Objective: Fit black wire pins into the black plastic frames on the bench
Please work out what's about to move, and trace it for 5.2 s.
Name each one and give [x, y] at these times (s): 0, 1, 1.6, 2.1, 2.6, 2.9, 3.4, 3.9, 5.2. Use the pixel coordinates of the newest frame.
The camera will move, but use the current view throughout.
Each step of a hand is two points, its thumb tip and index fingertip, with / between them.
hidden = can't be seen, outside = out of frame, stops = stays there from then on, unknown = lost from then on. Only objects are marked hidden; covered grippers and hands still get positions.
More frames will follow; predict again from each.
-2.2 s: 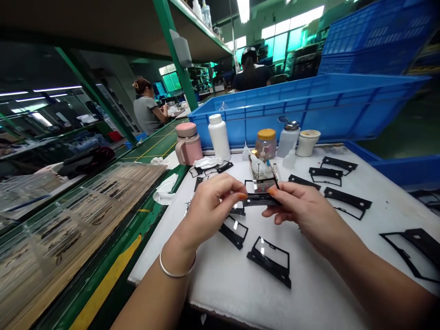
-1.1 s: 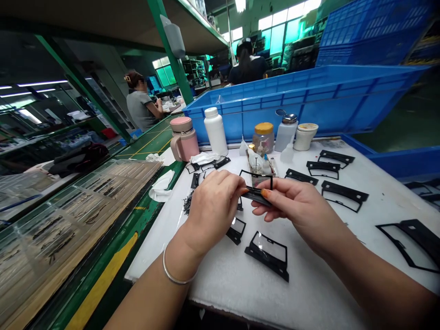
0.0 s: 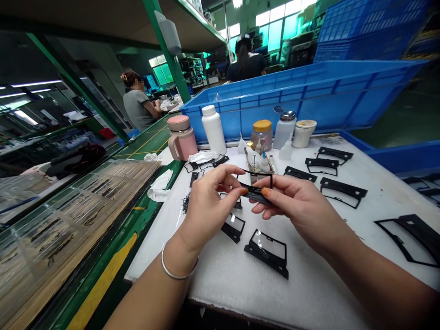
black plastic frame with clear window: [255, 188] [258, 192] [258, 194] [259, 193] [262, 194] [259, 193] [257, 191] stops
left hand: [242, 188]/[245, 174] [244, 193]/[247, 175] [244, 193]/[246, 175] [250, 193]/[254, 180] [254, 191]/[249, 189] [251, 190]/[245, 190] [250, 190]/[244, 190] [252, 190]/[245, 188] [253, 191]/[246, 186]
right hand: [257, 186]/[252, 187] [252, 198]/[251, 196] [254, 203]/[255, 204] [258, 202]/[264, 209] [259, 202]/[265, 207] [256, 201]/[255, 199] [255, 200]/[254, 196] stops

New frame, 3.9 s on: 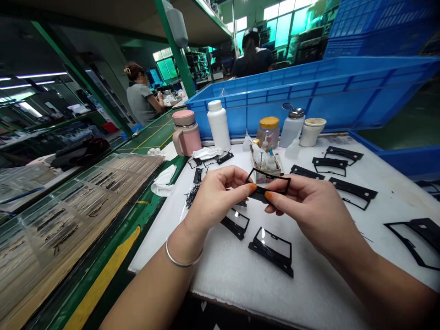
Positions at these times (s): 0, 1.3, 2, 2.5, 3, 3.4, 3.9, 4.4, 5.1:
black plastic frame with clear window: [267, 186] [267, 185] [269, 188] [266, 184] [264, 186] [267, 186] [268, 185] [269, 186] [261, 177]
left hand: [260, 187]/[252, 185] [261, 189]/[253, 183] [264, 191]/[255, 186] [260, 186]/[253, 181] [254, 179]/[249, 180] [257, 181]/[252, 181] [258, 180]/[255, 182] [259, 182]/[255, 183] [243, 170]/[247, 169]
right hand: [264, 193]/[264, 192] [263, 196]/[264, 191] [264, 196]/[265, 195] [265, 189]/[262, 189] [265, 188]/[260, 190] [261, 192]/[260, 191] [262, 191]/[262, 190] [263, 191]/[262, 190] [274, 176]/[265, 184]

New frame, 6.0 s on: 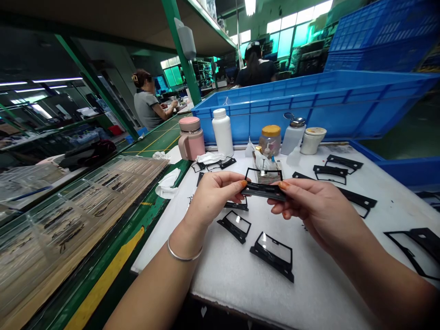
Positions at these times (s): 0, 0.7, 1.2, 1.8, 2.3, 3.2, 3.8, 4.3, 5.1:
black plastic frame with clear window: [264, 184] [261, 184] [206, 214] [217, 245] stops
black plastic frame with clear window: hidden hidden hidden hidden hidden [251, 176] [316, 152] stops
left hand: [250, 182]/[250, 181] [246, 181]/[245, 180] [197, 205]/[199, 202] [213, 196]/[215, 197] [220, 176]/[222, 180] [242, 178]/[240, 183] [307, 219]/[308, 220] [308, 219]/[309, 223] [303, 217]/[312, 224]
right hand: [277, 181]/[268, 190] [279, 178]/[271, 189] [279, 179]/[273, 183] [274, 184]/[270, 187] [278, 181]/[273, 185] [273, 182]/[265, 193] [338, 158]/[333, 162] stops

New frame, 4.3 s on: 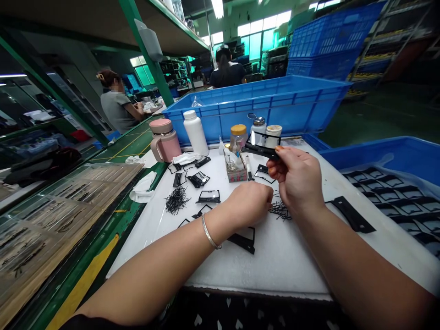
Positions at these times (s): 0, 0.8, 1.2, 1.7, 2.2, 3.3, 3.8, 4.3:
black plastic frame with clear window: [263, 147] [262, 146] [262, 145] [234, 168] [226, 178] [228, 178] [227, 177] [227, 174]
black wire pin: hidden hidden [268, 197] [236, 176] hidden hidden hidden hidden
left hand: [266, 202]/[267, 205] [262, 201]/[269, 205] [260, 197]/[267, 201] [231, 175]/[235, 176] [226, 178]/[228, 179] [227, 178]/[228, 179] [227, 178]/[228, 180] [221, 174]/[214, 169]
right hand: [277, 149]/[274, 153] [275, 149]/[274, 153] [275, 148]/[274, 153] [242, 165]/[238, 169] [231, 175]/[227, 178] [232, 176]/[228, 180] [229, 178]/[226, 178] [233, 173]/[231, 177]

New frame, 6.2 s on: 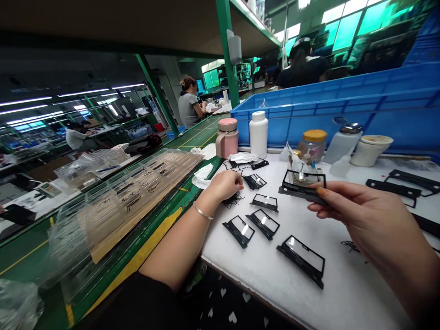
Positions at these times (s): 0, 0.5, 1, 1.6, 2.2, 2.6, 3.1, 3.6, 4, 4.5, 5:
black plastic frame with clear window: [303, 186] [306, 184] [313, 182] [310, 184] [308, 184] [307, 184] [307, 184] [313, 189] stops
black wire pin: hidden [241, 182] [307, 186] hidden hidden hidden hidden hidden hidden hidden hidden
left hand: [239, 187]/[240, 187] [241, 182]/[242, 182] [307, 185]/[301, 181] [292, 181]/[293, 184] [296, 186]/[297, 188] [293, 185]/[295, 187] [291, 184]/[296, 185] [297, 188]/[303, 190] [299, 188]/[305, 183] [304, 186]/[296, 185] [309, 187]/[299, 186]
right hand: [313, 191]/[311, 186] [317, 187]/[312, 185] [320, 184]/[313, 184] [321, 184]/[313, 185] [318, 184]/[311, 187] [318, 185]/[311, 187] [317, 186]/[309, 186] [307, 193]/[304, 190] [308, 192]/[305, 191] [307, 194]/[306, 193] [308, 196]/[309, 196]

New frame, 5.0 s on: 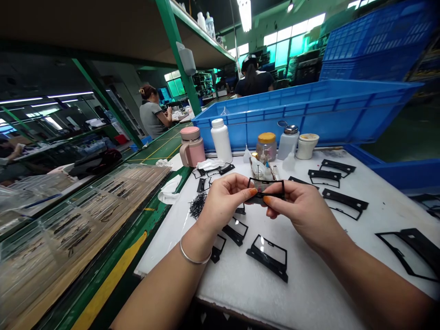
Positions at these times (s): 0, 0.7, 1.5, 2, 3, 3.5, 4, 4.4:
left hand: [260, 189]/[254, 189] [260, 189]/[254, 189] [263, 189]/[255, 189] [259, 187]/[251, 188] [256, 185]/[248, 181] [262, 194]/[256, 181] [263, 195]/[253, 187] [266, 204]/[260, 189]
right hand: [262, 197]/[263, 196] [262, 194]/[260, 196] [262, 192]/[263, 197] [264, 193]/[259, 192] [269, 182]/[260, 189] [269, 182]/[260, 194] [268, 184]/[259, 194] [272, 185]/[270, 194]

